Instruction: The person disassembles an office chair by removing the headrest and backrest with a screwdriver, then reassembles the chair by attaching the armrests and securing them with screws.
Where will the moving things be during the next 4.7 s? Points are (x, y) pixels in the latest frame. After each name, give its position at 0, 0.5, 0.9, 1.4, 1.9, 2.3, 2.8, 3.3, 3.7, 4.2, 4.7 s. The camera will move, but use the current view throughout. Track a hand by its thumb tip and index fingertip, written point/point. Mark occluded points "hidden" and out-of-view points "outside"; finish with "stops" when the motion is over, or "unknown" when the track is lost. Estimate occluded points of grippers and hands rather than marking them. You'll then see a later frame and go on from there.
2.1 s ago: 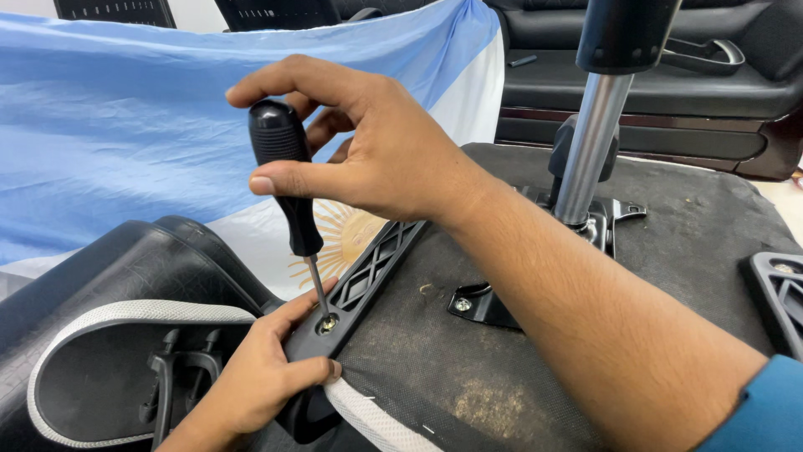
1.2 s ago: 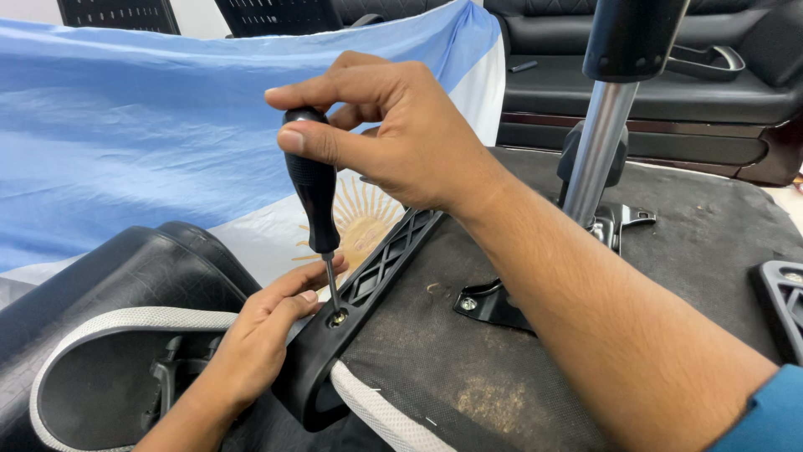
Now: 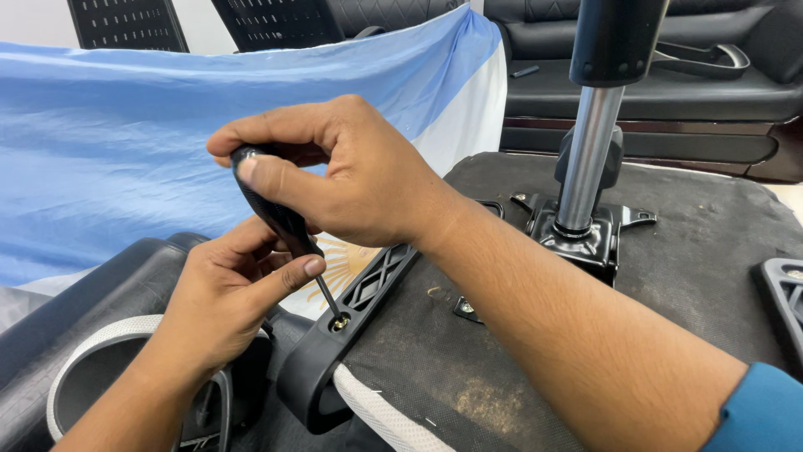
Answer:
black-handled screwdriver: (291, 232) (296, 232) (306, 229) (307, 225) (311, 224) (309, 227) stops
left hand: (316, 263)/(317, 241) (281, 242)/(298, 178) (309, 240)/(308, 213) (312, 239)/(320, 196) (315, 245)/(323, 209) (331, 249)/(320, 226) (313, 234)/(305, 169) (309, 245)/(305, 176) (330, 241)/(299, 208) (279, 212)/(278, 151) (298, 221)/(286, 172)
right hand: (244, 171)/(217, 148) (252, 170)/(228, 138) (257, 174)/(242, 142) (299, 163)/(257, 126) (274, 137)/(250, 125) (258, 182)/(248, 137) (270, 163)/(248, 109) (282, 122)/(261, 131) (244, 184)/(285, 131) (276, 169)/(281, 127) (256, 175)/(261, 127)

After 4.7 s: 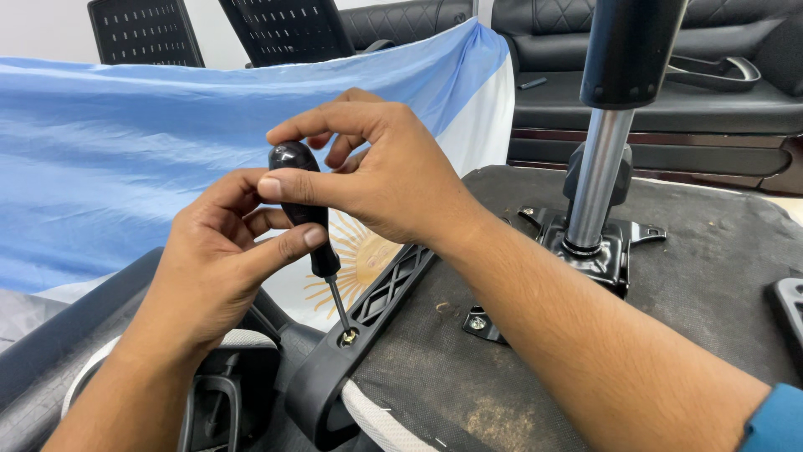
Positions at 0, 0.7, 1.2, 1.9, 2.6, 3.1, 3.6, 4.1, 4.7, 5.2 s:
black-handled screwdriver: (316, 239) (313, 237) (316, 234) (314, 234) (314, 236) (308, 239) (297, 243) (296, 244) (291, 248) (296, 237)
left hand: (310, 234)/(300, 187) (325, 261)/(310, 235) (323, 268)/(325, 231) (309, 262)/(311, 216) (310, 260)/(291, 183) (313, 264)/(309, 197) (310, 269)/(309, 229) (297, 273)/(297, 217) (294, 302)/(315, 257) (326, 341)/(344, 312)
right hand: (272, 191)/(277, 144) (268, 193)/(263, 145) (284, 167)/(266, 131) (309, 174)/(279, 144) (293, 179)/(263, 138) (280, 192)/(260, 129) (269, 199)/(246, 133) (256, 211)/(243, 145) (259, 231)/(233, 139) (263, 218)/(245, 124)

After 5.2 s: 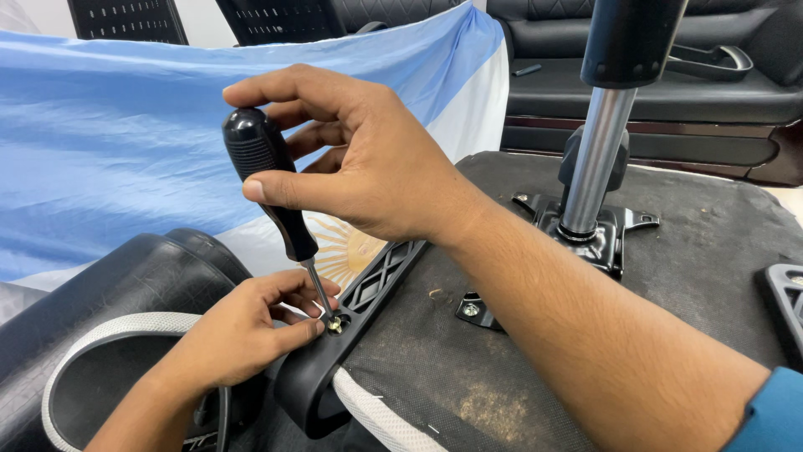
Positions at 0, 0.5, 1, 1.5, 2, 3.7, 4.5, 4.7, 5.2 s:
black-handled screwdriver: (287, 218) (299, 194) (330, 142) (329, 134) (308, 184) (334, 171) (449, 100) (464, 97) (465, 87)
brass-colored screw: (334, 324) (332, 314) (304, 286) (258, 315) (259, 426) hidden hidden hidden hidden
left hand: (320, 327)/(338, 298) (328, 331)/(341, 304) (308, 300)/(307, 280) (256, 320)/(258, 310) (260, 424)/(271, 431) (96, 270)/(74, 286) (404, 182)/(402, 160) (410, 200)/(408, 182) (398, 207)/(402, 190)
right hand: (251, 197)/(232, 96) (265, 160)/(259, 60) (321, 76)/(339, 17) (329, 61)/(349, 14) (280, 140)/(290, 55) (307, 130)/(315, 53) (447, 50)/(462, 21) (467, 46)/(487, 14) (480, 34)/(495, 13)

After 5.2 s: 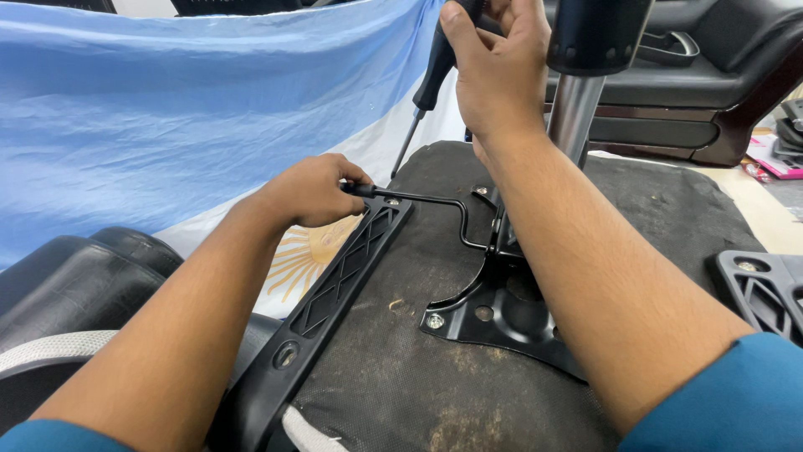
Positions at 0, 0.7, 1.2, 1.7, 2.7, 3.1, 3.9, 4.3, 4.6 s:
black-handled screwdriver: (434, 75) (403, 88) (392, 92) (394, 93) (379, 102) (377, 101) (382, 105) stops
left hand: (361, 208)/(366, 188) (382, 181)/(371, 196) (394, 166)/(416, 162) (394, 158)/(389, 164) (386, 165)/(391, 171) (387, 163)/(400, 152) (388, 164)/(398, 160) (383, 166)/(392, 164) (381, 166)/(391, 164)
right hand: (450, 14)/outside (388, 31)/outside (376, 45)/outside (376, 44)/outside (352, 48)/(358, 15) (363, 43)/(356, 13) (355, 40)/(361, 11) (359, 44)/(356, 15) (345, 38)/(357, 21)

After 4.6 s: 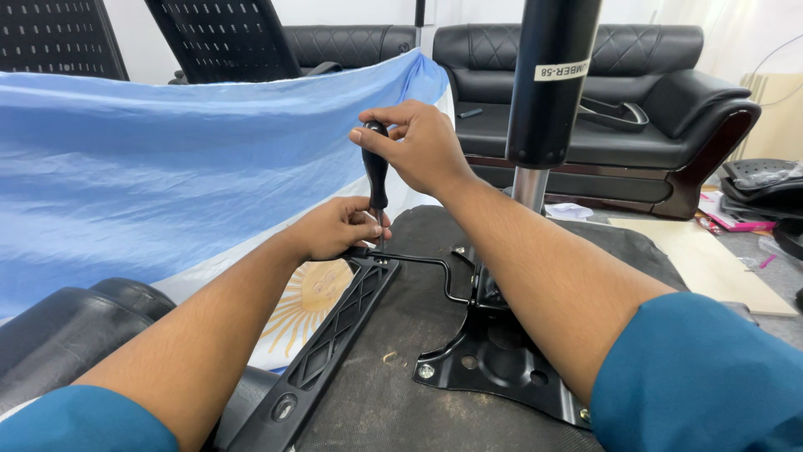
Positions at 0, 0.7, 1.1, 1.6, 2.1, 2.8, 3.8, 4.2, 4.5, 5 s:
left hand: (378, 229)/(386, 227) (381, 226)/(388, 225) (382, 225)/(377, 230) (390, 228)/(386, 228) (391, 232)/(383, 232) (387, 228)/(393, 220) (391, 228)/(386, 223) (390, 226)/(384, 222) (390, 226)/(384, 222) (386, 223)/(395, 210)
right hand: (355, 138)/(363, 122) (358, 135)/(366, 120) (367, 131)/(371, 115) (371, 126)/(368, 115) (368, 129)/(373, 111) (380, 124)/(384, 124) (369, 124)/(371, 110) (375, 122)/(369, 101) (369, 125)/(376, 109) (381, 119)/(375, 106)

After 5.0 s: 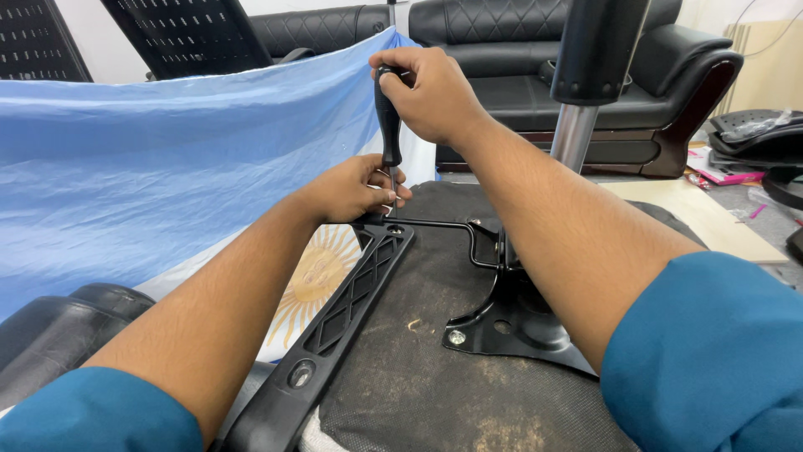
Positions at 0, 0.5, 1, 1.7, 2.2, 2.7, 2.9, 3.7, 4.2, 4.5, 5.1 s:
black-handled screwdriver: (390, 143) (390, 143) (388, 141) (395, 152) (392, 156) (388, 159) stops
left hand: (394, 193)/(401, 180) (402, 197)/(393, 187) (398, 196)/(392, 180) (397, 201)/(402, 192) (396, 206)/(402, 204) (401, 208)/(396, 206) (401, 207)/(396, 206) (395, 204)/(396, 196) (396, 207)/(391, 198) (397, 208)/(391, 198) (389, 201)/(392, 188)
right hand: (383, 76)/(374, 64) (376, 74)/(365, 53) (367, 74)/(363, 59) (378, 87)/(381, 64) (369, 94)/(375, 83) (367, 97)/(362, 84) (355, 98)/(359, 85) (364, 87)/(366, 83) (372, 86)/(363, 87) (361, 94)/(364, 83) (354, 89)/(361, 85)

